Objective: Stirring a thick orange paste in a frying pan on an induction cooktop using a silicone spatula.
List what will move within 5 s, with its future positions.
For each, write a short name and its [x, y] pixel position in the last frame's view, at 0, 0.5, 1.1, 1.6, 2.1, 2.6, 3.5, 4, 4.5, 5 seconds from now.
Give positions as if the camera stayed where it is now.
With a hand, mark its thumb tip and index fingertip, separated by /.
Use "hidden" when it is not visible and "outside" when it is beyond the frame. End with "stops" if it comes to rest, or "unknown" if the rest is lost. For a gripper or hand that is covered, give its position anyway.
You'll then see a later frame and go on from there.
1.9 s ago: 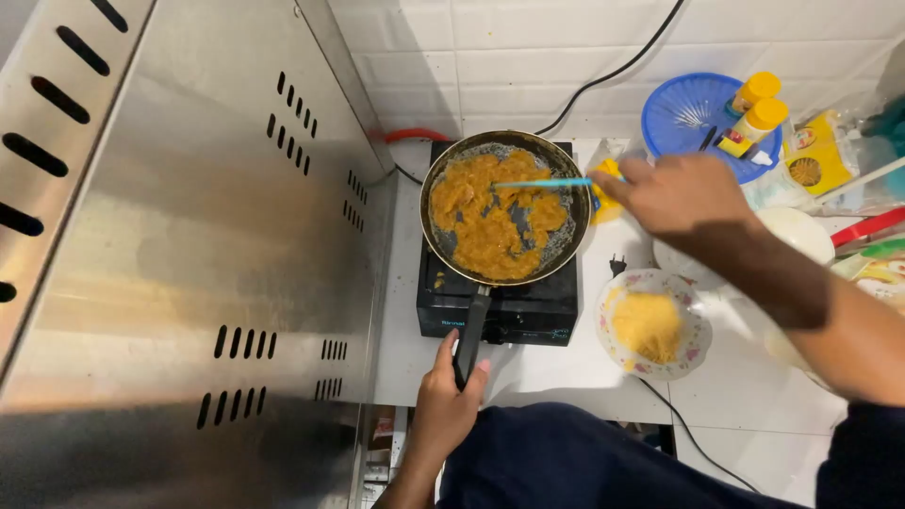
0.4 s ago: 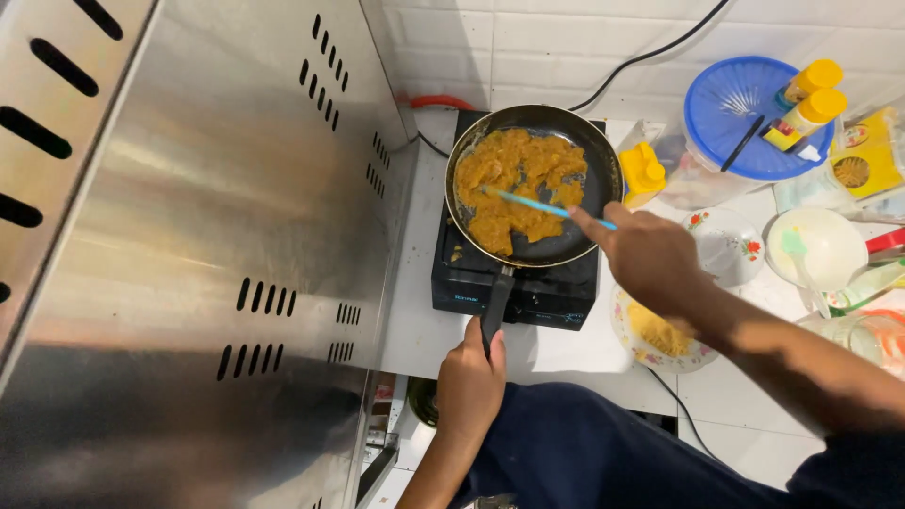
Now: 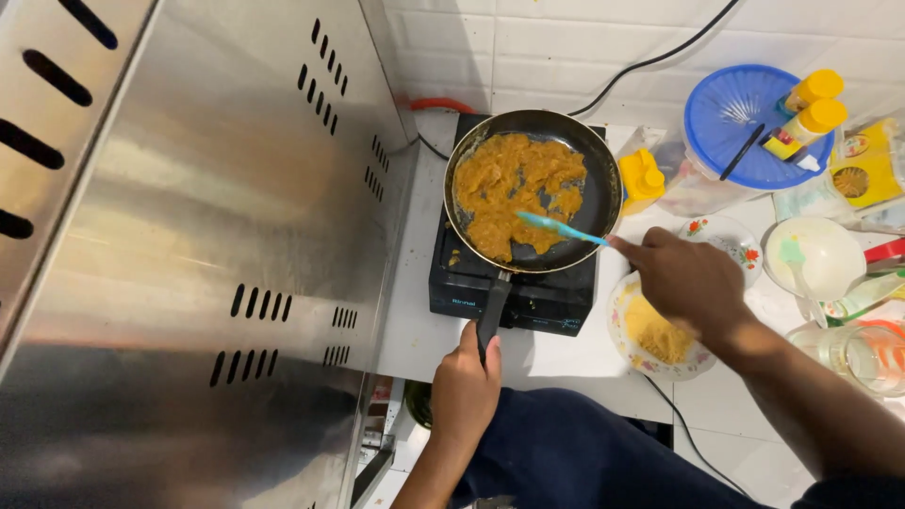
turquoise silicone spatula: [568, 232] [559, 143] [524, 206] [589, 139] [546, 227] [558, 188] [602, 177] [550, 218] [582, 239] [588, 267]
black frying pan with orange paste: [533, 192] [530, 195] [528, 198] [531, 195] [532, 197] [532, 195] [533, 196] [531, 195] [526, 199] [519, 205]
left hand: [496, 343]/[478, 323] [494, 347]/[478, 324] [489, 346]/[471, 322] [489, 346]/[470, 321] [488, 347]/[470, 324] [486, 346]/[469, 323] [488, 346]/[470, 323] [489, 346]/[469, 324] [492, 347]/[471, 322] [485, 358]/[469, 317]
right hand: [655, 261]/[610, 236] [618, 175]/[583, 149] [589, 201]/[548, 198] [655, 163]/[621, 141] [630, 234]/[580, 229] [612, 216]/[594, 196] [638, 203]/[632, 205] [591, 239]/[579, 222] [638, 254]/[620, 242] [663, 266]/[641, 260]

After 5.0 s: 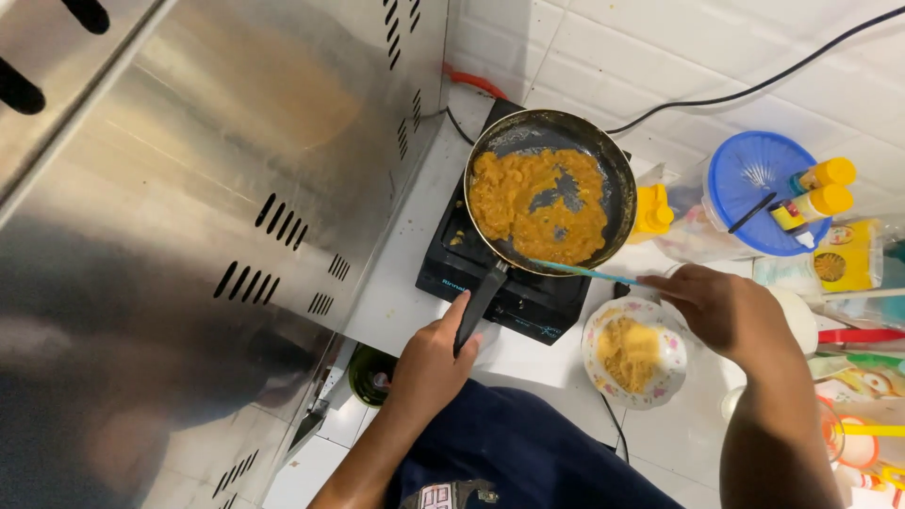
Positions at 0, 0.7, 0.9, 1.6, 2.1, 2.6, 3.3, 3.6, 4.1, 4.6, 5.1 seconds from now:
turquoise silicone spatula: [594, 274] [607, 222] [638, 191] [527, 209] [592, 203] [591, 195] [597, 252] [562, 216] [608, 242] [653, 224] [653, 222]
left hand: [474, 337]/[466, 293] [474, 338]/[468, 292] [476, 337]/[467, 290] [474, 335]/[469, 293] [474, 336]/[469, 294] [474, 338]/[468, 293] [467, 343]/[466, 296] [470, 350]/[454, 294] [472, 335]/[459, 303] [472, 331]/[461, 306] [472, 333]/[462, 322]
right hand: [668, 290]/[648, 279] [654, 254]/[644, 240] [685, 224]/[663, 214] [567, 236]/[558, 229] [636, 225]/[620, 219] [626, 225]/[613, 215] [651, 271]/[637, 263] [617, 256]/[605, 238] [629, 296]/[633, 303] [662, 288]/[664, 284] [667, 284]/[662, 284]

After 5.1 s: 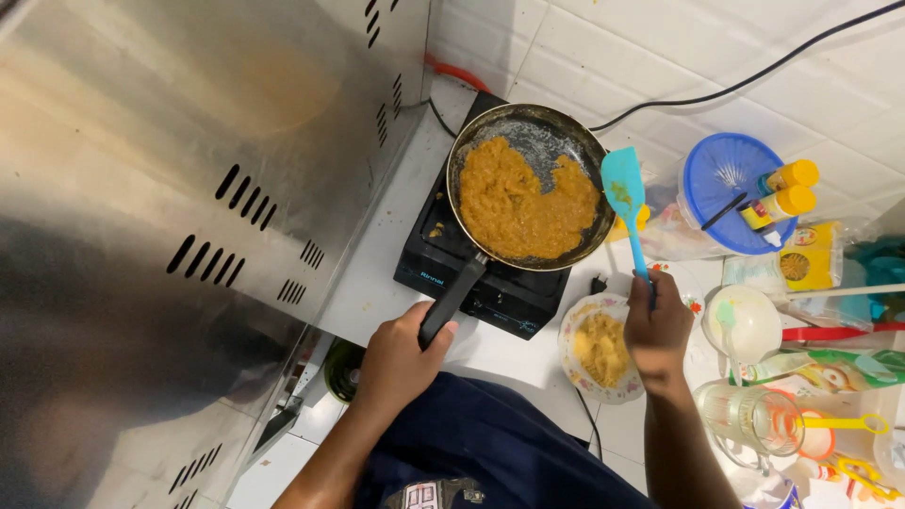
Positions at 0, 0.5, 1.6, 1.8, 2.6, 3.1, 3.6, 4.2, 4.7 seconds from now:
turquoise silicone spatula: [631, 219] [668, 248] [765, 259] [742, 243] [520, 226] [543, 218] [580, 228] [618, 198] [610, 194]
black frying pan with orange paste: [532, 188] [535, 178] [530, 157] [523, 175] stops
left hand: [449, 326]/[440, 315] [470, 328]/[473, 318] [465, 309]/[460, 299] [458, 322]/[455, 315] [447, 314]/[440, 315] [450, 318]/[449, 299] [455, 315]/[431, 281] [378, 366]/[386, 343] [437, 328]/[429, 302]
right hand: [643, 280]/[638, 280] [666, 306]/[653, 307] [740, 326]/[725, 317] [723, 313]/[708, 305] [594, 245]/[563, 231] [587, 241]/[581, 248] [632, 254]/[625, 255] [650, 244]/[644, 225] [652, 234]/[640, 215]

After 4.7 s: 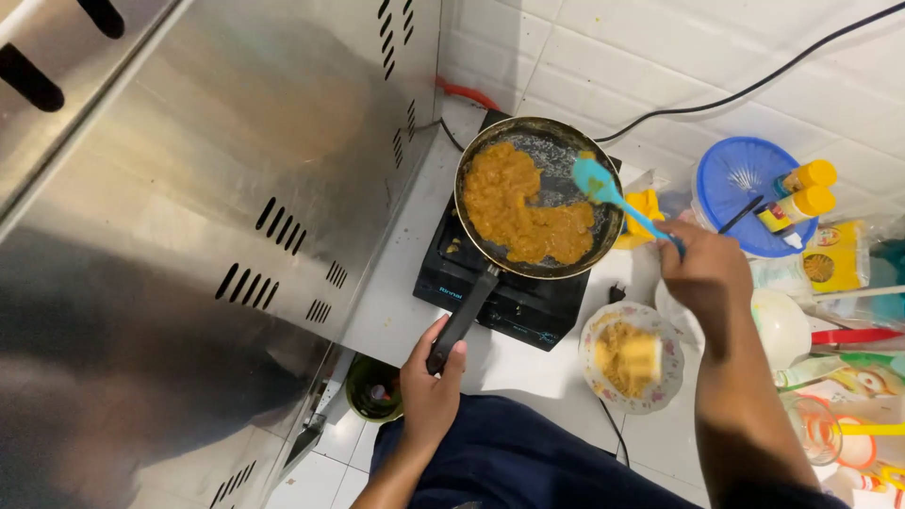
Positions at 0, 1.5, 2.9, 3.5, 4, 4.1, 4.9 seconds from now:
turquoise silicone spatula: [625, 206] [582, 205] [557, 218] [579, 211] [591, 180] [556, 189] [573, 230]
right hand: [670, 244]/[657, 226] [614, 235]/[604, 217] [604, 247]/[592, 251] [620, 234]/[616, 230] [622, 211]/[614, 204] [591, 224]/[578, 210] [619, 283]/[606, 256]

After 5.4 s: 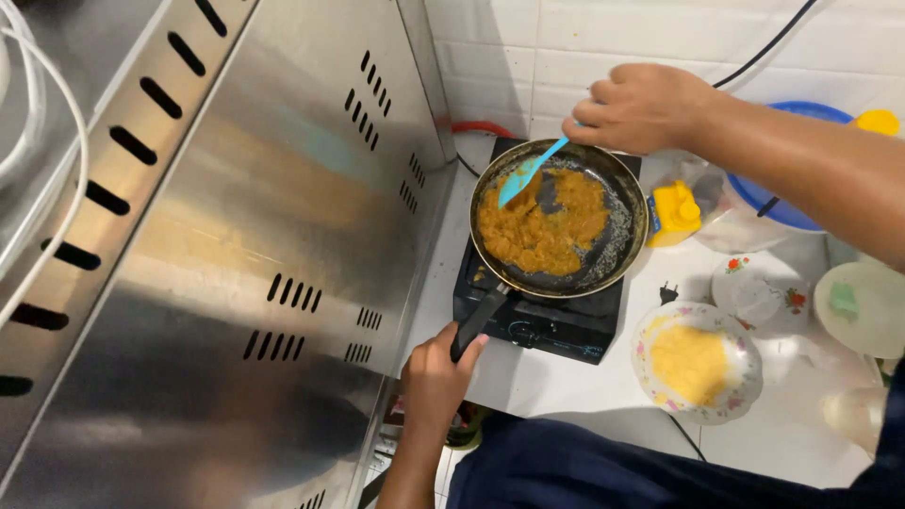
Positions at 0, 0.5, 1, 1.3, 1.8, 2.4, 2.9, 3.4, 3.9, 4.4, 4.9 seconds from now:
turquoise silicone spatula: [537, 163] [566, 138] [647, 243] [582, 273] [558, 236] [561, 253] [593, 238] [595, 222] [601, 247] [569, 273] [604, 241]
black frying pan with orange paste: [559, 219] [565, 216] [566, 222] [561, 224] [562, 225] [561, 225] [559, 226] [557, 228] [551, 231] [551, 230] [543, 236]
left hand: [484, 342]/[458, 326] [476, 332]/[450, 315] [490, 344]/[464, 332] [496, 349]/[467, 338] [495, 356]/[473, 342] [496, 357]/[475, 349] [495, 358]/[477, 350] [493, 356]/[474, 342] stops
right hand: [589, 122]/[576, 123] [640, 98]/[602, 100] [714, 236]/[702, 247] [636, 279]/[631, 289] [615, 292]/[593, 255] [626, 302]/[598, 269] [651, 288]/[628, 254] [634, 253]/[624, 241] [669, 288]/[655, 269] [579, 287]/[572, 271] [642, 278]/[631, 256]

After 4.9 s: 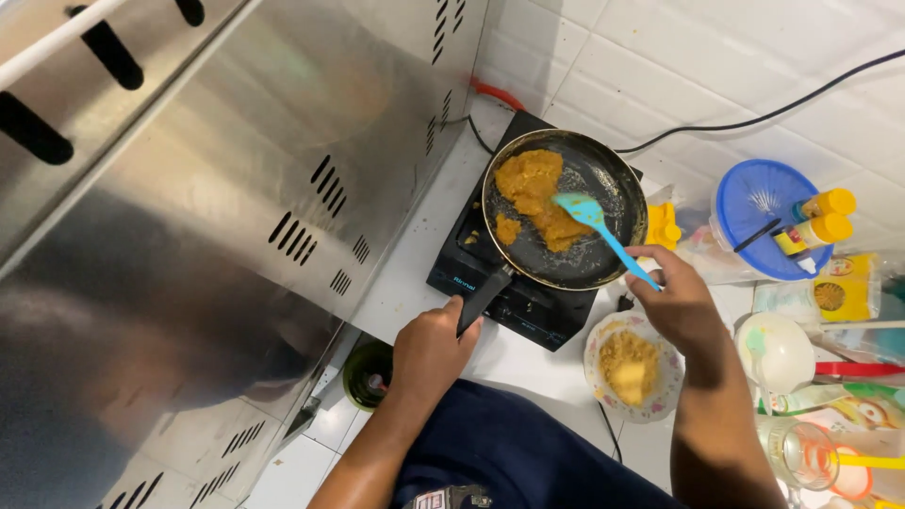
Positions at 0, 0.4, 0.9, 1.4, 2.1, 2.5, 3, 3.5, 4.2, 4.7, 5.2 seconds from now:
turquoise silicone spatula: [607, 235] [580, 220] [577, 250] [629, 220] [622, 231] [603, 229] [589, 208] [570, 214] [599, 209] [600, 220] [597, 256]
right hand: [633, 278]/[627, 255] [608, 244]/[600, 242] [613, 264]/[604, 265] [660, 250]/[654, 245] [665, 253]/[653, 243] [644, 244]/[637, 242] [617, 227]/[614, 226] [596, 237]/[584, 228] [634, 252]/[630, 251] [626, 249]/[623, 260] [625, 276]/[621, 274]

